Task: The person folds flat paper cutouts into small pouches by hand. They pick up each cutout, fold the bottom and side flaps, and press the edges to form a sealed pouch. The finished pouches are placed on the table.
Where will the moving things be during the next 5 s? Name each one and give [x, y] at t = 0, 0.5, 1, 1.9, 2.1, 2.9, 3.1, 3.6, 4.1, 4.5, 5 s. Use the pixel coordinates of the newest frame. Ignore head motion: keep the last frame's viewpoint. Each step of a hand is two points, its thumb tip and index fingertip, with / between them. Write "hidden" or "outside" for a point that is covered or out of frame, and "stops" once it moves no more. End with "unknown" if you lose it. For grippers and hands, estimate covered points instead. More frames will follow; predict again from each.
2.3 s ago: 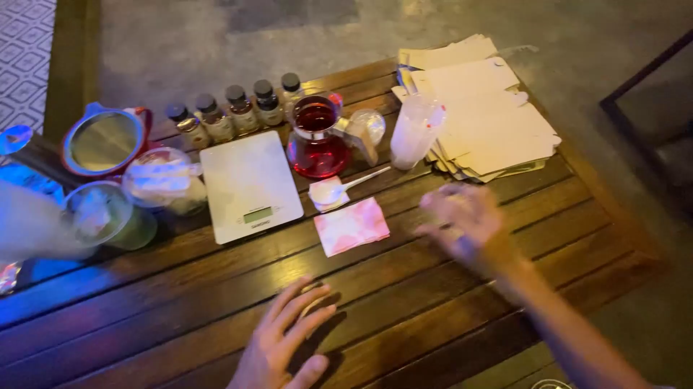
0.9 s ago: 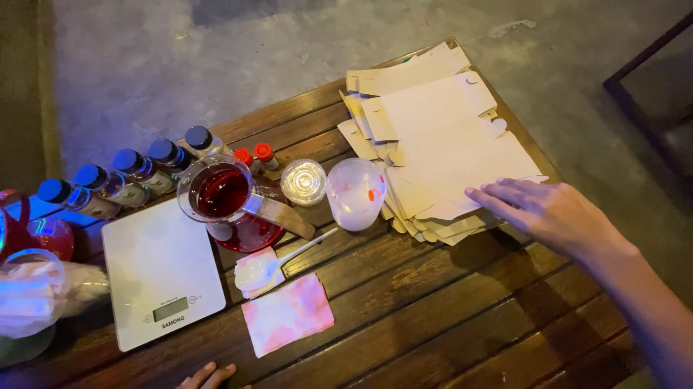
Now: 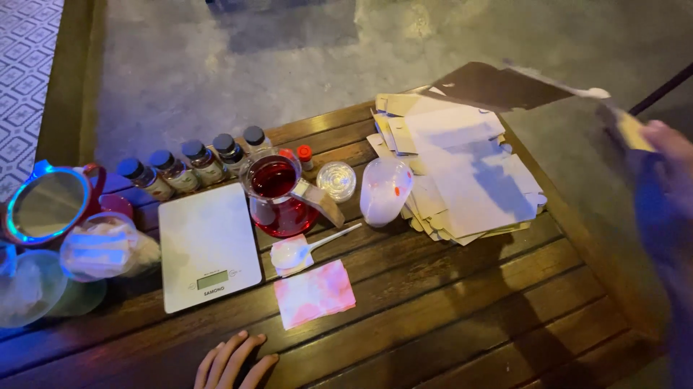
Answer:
flat brown-and-white paper box cutout: [531, 86] [429, 215] [327, 343] [208, 370] [224, 366] outside outside outside outside outside outside
left hand: [285, 378]/[280, 357] outside/[243, 369] outside outside/[124, 375] outside outside outside outside outside outside outside/[293, 387]

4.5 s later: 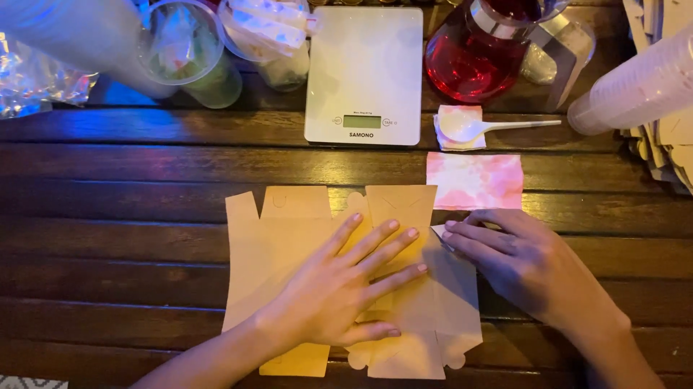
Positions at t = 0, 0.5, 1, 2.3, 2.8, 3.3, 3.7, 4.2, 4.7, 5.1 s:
flat brown-and-white paper box cutout: [353, 281] [354, 275] [354, 278] outside [274, 351] [348, 341] [328, 315] [327, 312] [326, 300] [328, 296]
left hand: [401, 334]/[427, 266] [402, 328]/[425, 264] [402, 330]/[426, 265] outside/[437, 378] [413, 322]/[410, 284] [256, 353]/[230, 251] [261, 318]/[243, 267] [323, 366]/[322, 296] [414, 310]/[401, 300] [427, 294]/[406, 297]
right hand: [468, 255]/[445, 235] [468, 255]/[444, 230] [451, 242]/[451, 223] [476, 306]/[461, 284] unknown

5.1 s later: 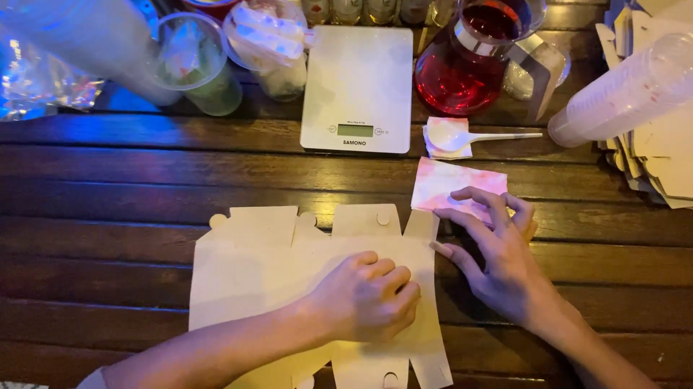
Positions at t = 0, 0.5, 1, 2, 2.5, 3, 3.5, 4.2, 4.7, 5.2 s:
left hand: [415, 294]/[394, 298] [402, 284]/[390, 286] [404, 274]/[386, 264] [404, 278]/[404, 238] [408, 280]/[403, 239] [406, 280]/[404, 243] [407, 284]/[407, 247] [408, 275]/[408, 253] stops
right hand: [439, 246]/[441, 215] [445, 236]/[439, 218] [432, 258]/[428, 238] [422, 294]/[423, 241] [418, 296]/[416, 236] [423, 301]/[418, 243] [431, 306]/[416, 247] [421, 308]/[404, 242] [442, 315]/[425, 247] [429, 311]/[408, 244]

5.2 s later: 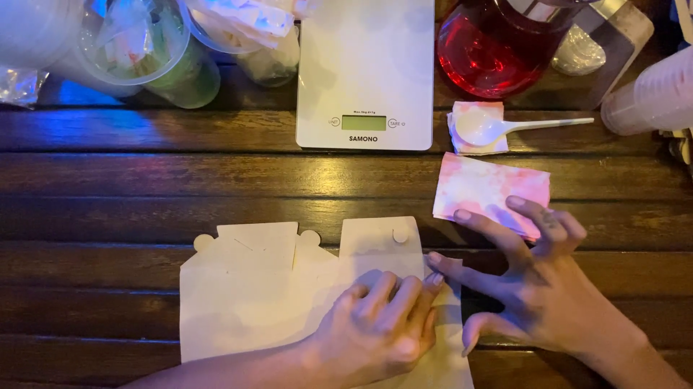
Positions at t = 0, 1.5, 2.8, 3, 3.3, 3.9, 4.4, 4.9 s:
right hand: [461, 348]/[433, 265] [458, 342]/[431, 265] [467, 341]/[443, 262] [477, 346]/[459, 267] [462, 338]/[439, 263] [465, 342]/[450, 262] [453, 337]/[435, 258] [458, 338]/[433, 264]

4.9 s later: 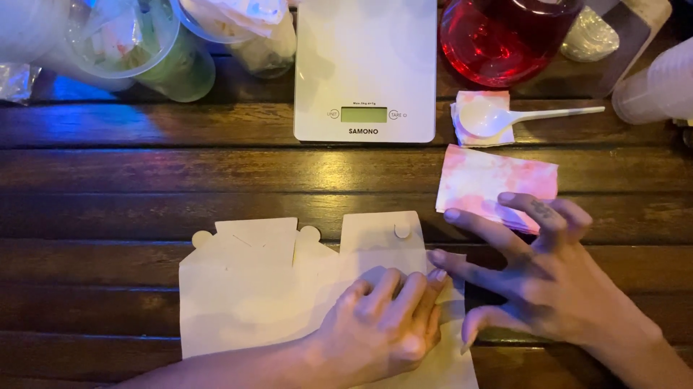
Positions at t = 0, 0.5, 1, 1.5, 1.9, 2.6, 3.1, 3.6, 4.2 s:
flat brown-and-white paper box cutout: [323, 318] [322, 317] [324, 318] [323, 318] [325, 316] [325, 316] [324, 321] [331, 340] [342, 328]
left hand: [440, 301]/[438, 271] [437, 303]/[436, 269] [435, 301]/[431, 283] [437, 298]/[433, 282] [438, 304]/[439, 274] [436, 304]/[439, 277] [436, 311]/[439, 278] [455, 321]/[447, 290] [454, 321]/[455, 289]
right hand: [460, 335]/[434, 259] [468, 340]/[444, 260] [451, 337]/[427, 258] [468, 339]/[444, 263] [458, 324]/[434, 258] [454, 324]/[428, 257] [462, 329]/[438, 269] [444, 326]/[429, 260] [456, 326]/[454, 267]

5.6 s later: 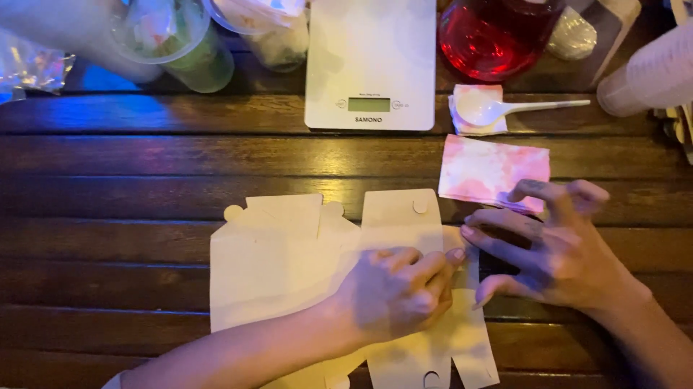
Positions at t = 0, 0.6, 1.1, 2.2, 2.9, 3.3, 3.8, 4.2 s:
flat brown-and-white paper box cutout: [346, 292] [348, 294] [355, 306] [342, 296] [345, 289] [348, 287] stops
left hand: [447, 276]/[452, 254] [443, 281]/[459, 257] [411, 240]/[414, 194] [383, 234]/[402, 204] [367, 222]/[395, 206] [383, 221]/[397, 206] [396, 233]/[407, 227] [397, 234]/[381, 250]
right hand: [477, 296]/[468, 232] [462, 292]/[462, 235] [448, 269]/[469, 246] [428, 226]/[425, 194] [432, 223]/[428, 200] [436, 227]/[431, 208] [438, 240]/[428, 224] [427, 250]/[430, 236]

